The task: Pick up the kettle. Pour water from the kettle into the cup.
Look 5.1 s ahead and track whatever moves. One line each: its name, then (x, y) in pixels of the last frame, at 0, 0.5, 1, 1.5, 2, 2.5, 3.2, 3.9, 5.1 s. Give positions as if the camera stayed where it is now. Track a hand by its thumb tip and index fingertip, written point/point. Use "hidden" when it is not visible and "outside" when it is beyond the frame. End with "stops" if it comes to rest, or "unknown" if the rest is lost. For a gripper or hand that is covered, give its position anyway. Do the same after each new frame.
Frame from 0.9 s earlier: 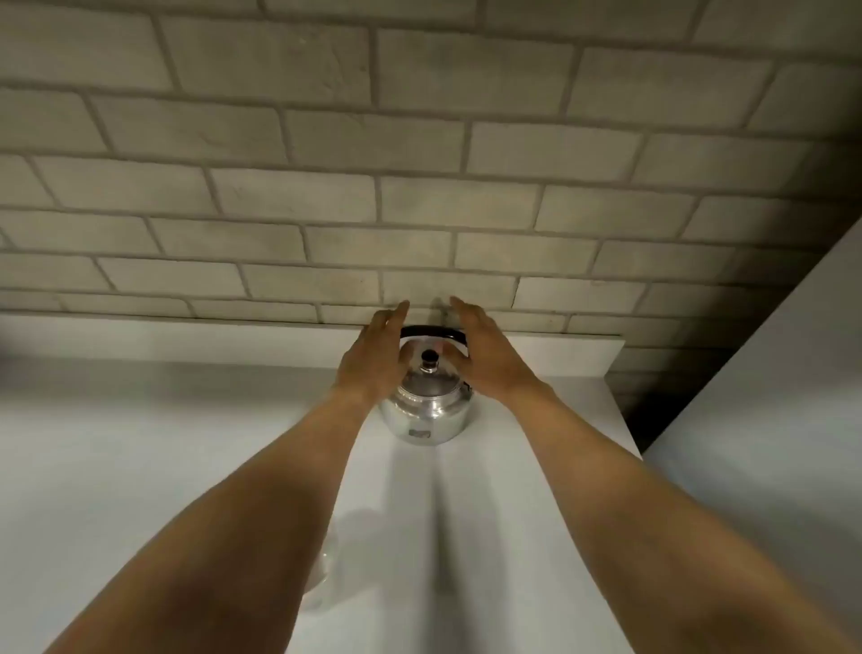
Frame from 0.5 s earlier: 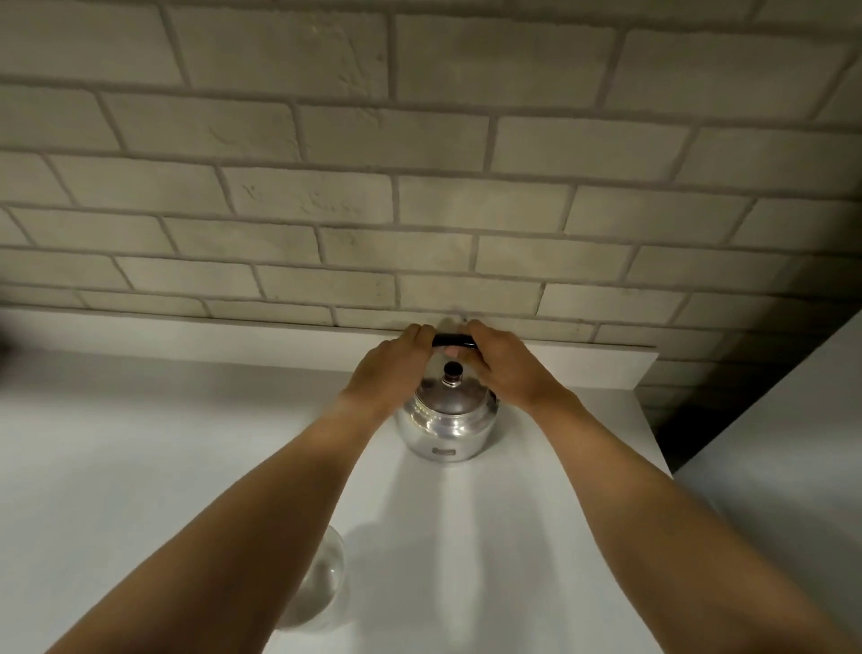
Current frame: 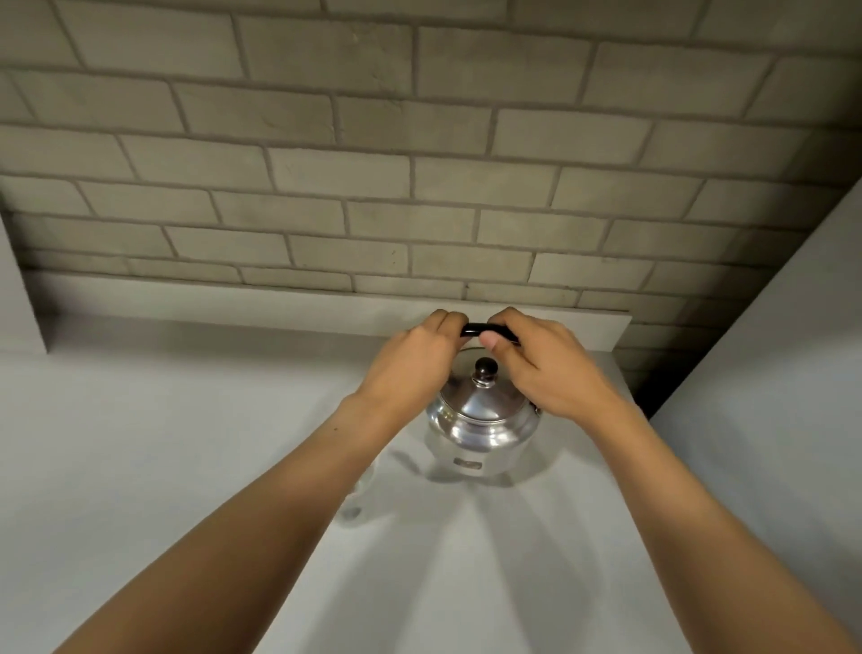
silver kettle with black handle: (481, 414) (501, 544) (491, 572) (464, 550) (466, 485) (472, 472) (476, 461) stops
left hand: (465, 333)/(456, 330) (481, 457)/(472, 413) (496, 609)/(473, 517) (459, 564)/(440, 494) (443, 492)/(428, 435) (446, 481)/(426, 424) (449, 472)/(424, 416) (448, 468)/(422, 412) (439, 471)/(413, 414)
right hand: (489, 332)/(488, 336) (505, 436)/(500, 428) (496, 469)/(494, 460) (434, 434)/(431, 415) (375, 390)/(375, 383) (355, 395)/(354, 388) (335, 399)/(344, 400) (327, 396)/(342, 392) (315, 402)/(343, 399)

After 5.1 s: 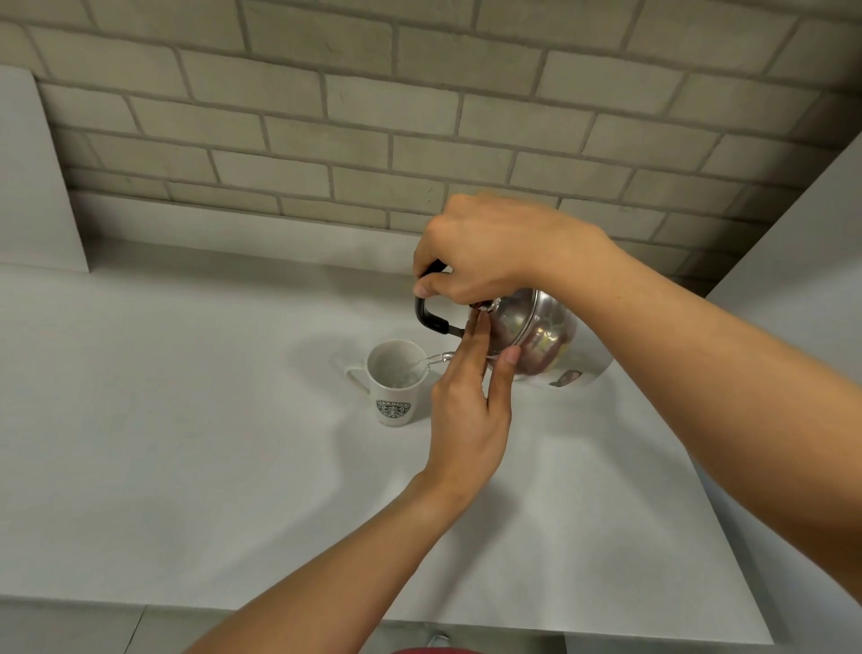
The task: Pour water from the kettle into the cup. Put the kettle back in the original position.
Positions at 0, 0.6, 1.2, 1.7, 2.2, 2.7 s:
silver kettle with black handle: (545, 332) (542, 347) (538, 375) (528, 350) (482, 296) (478, 285)
left hand: (509, 346)/(482, 306) (510, 360)/(492, 311) (511, 306)/(507, 263) (513, 279)/(527, 268) (464, 245)/(475, 242) (460, 238)/(468, 233)
right hand: (413, 283)/(429, 286) (437, 275)/(437, 275) (549, 286)/(540, 274) (571, 288)/(557, 266) (523, 260)/(514, 254) (518, 252)/(509, 239)

